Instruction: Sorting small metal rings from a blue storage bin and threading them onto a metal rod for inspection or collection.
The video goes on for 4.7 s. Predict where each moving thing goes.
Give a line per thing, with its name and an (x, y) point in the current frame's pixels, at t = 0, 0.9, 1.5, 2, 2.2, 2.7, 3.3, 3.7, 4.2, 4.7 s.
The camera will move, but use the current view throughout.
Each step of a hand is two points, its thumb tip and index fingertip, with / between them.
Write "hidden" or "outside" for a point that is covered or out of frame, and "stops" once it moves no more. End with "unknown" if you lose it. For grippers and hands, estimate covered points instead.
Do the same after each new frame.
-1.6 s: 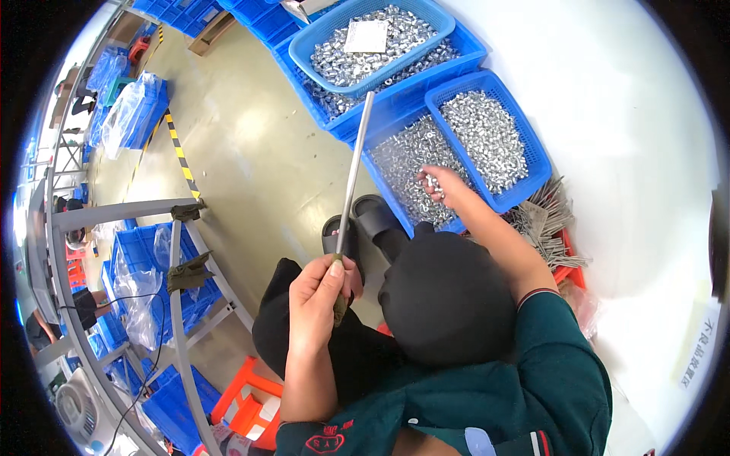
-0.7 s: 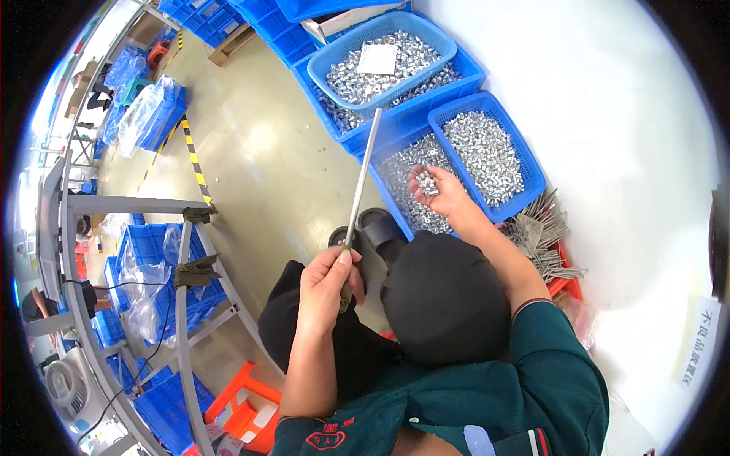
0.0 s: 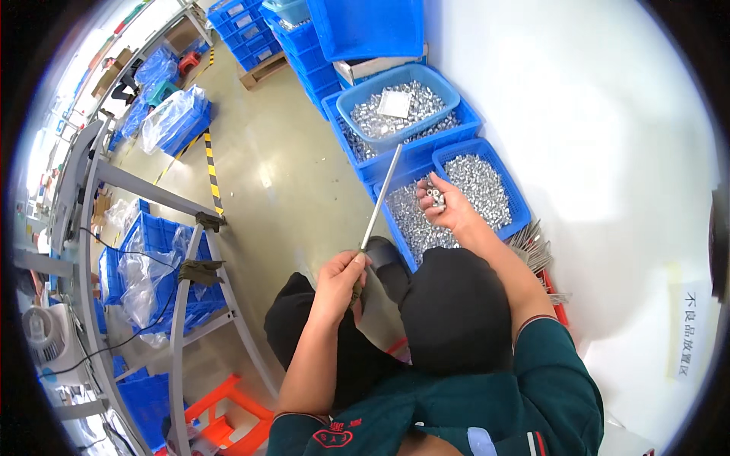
metal rod with wrapped handle: (374, 217) (403, 206) (412, 210) (411, 182) (410, 191) (406, 208) (408, 205) (404, 193) (411, 173) (400, 188)
handful of small metal rings: (436, 197) (464, 156) (470, 169) (471, 165) (469, 164) (462, 158) (466, 161) (450, 161) (446, 195) (461, 162)
left hand: (360, 256)/(368, 264) (380, 248)/(387, 255) (395, 239)/(401, 246) (392, 227)/(404, 233) (388, 234)/(395, 238) (381, 252)/(386, 254) (384, 246)/(383, 243) (384, 238)/(389, 242) (396, 215)/(406, 221) (379, 236)/(386, 239)
right hand: (432, 174)/(421, 185) (446, 122)/(443, 137) (443, 143)/(447, 151) (460, 148)/(447, 151) (456, 143)/(451, 149) (453, 123)/(448, 137) (448, 128)/(451, 140) (430, 136)/(425, 143) (419, 183)/(414, 187) (447, 141)/(443, 147)

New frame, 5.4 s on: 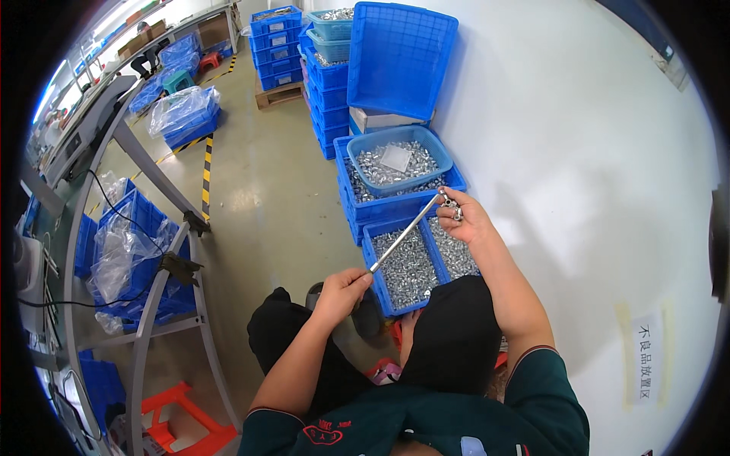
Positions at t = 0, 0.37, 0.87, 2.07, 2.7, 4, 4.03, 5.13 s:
left hand: (368, 277)/(370, 283) (369, 278)/(371, 283) (371, 279)/(371, 282) (363, 276)/(363, 272) (362, 274)/(361, 271) (369, 275)/(369, 277) (369, 275)/(369, 277) (379, 272)/(382, 278)
right hand: (447, 186)/(442, 191) (449, 183)/(441, 190) (449, 185)/(441, 193) (446, 194)/(442, 202) (440, 196)/(439, 206) (442, 192)/(444, 203) (441, 192)/(443, 203) (448, 180)/(442, 197)

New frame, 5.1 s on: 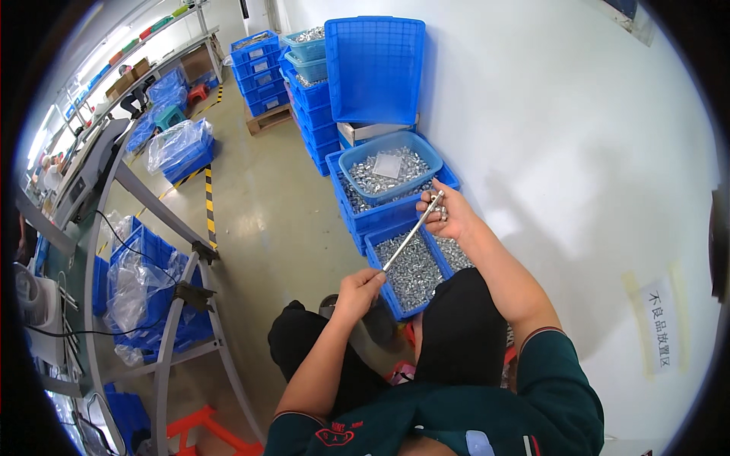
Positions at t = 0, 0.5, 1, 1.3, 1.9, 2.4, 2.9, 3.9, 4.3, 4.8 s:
metal rod with wrapped handle: (405, 242) (404, 237) (402, 240) (393, 241) (393, 245) (387, 249) (388, 247) (390, 237) (382, 232) (386, 240)
left hand: (381, 276)/(384, 282) (382, 273)/(388, 281) (380, 275)/(386, 283) (372, 278)/(377, 285) (368, 281)/(372, 287) (360, 283)/(363, 287) (363, 282)/(364, 284) (367, 275)/(373, 281) (365, 272)/(373, 278) (364, 277)/(369, 282)
right hand: (435, 179)/(431, 197) (434, 180)/(427, 194) (433, 185)/(432, 196) (432, 190)/(426, 197) (430, 190)/(425, 197) (423, 201)/(420, 206) (426, 191)/(420, 199) (426, 189)/(411, 201) (428, 192)/(420, 196) (428, 190)/(420, 195)

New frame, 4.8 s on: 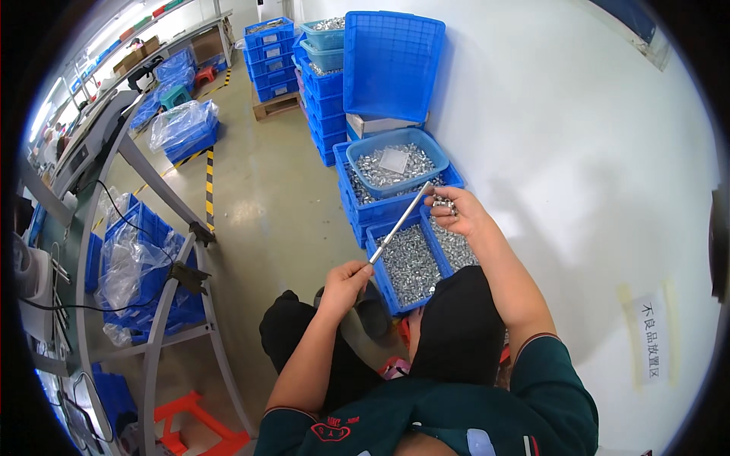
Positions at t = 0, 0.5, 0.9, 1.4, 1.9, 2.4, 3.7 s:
handful of small metal rings: (444, 204) (445, 204) (446, 206) (445, 204) (446, 206) (433, 216) (434, 221)
right hand: (437, 186)/(429, 191) (441, 178)/(435, 190) (439, 182)/(437, 189) (437, 183)/(433, 189) (433, 186)/(434, 191) (419, 204)/(412, 214) (421, 203)/(416, 211)

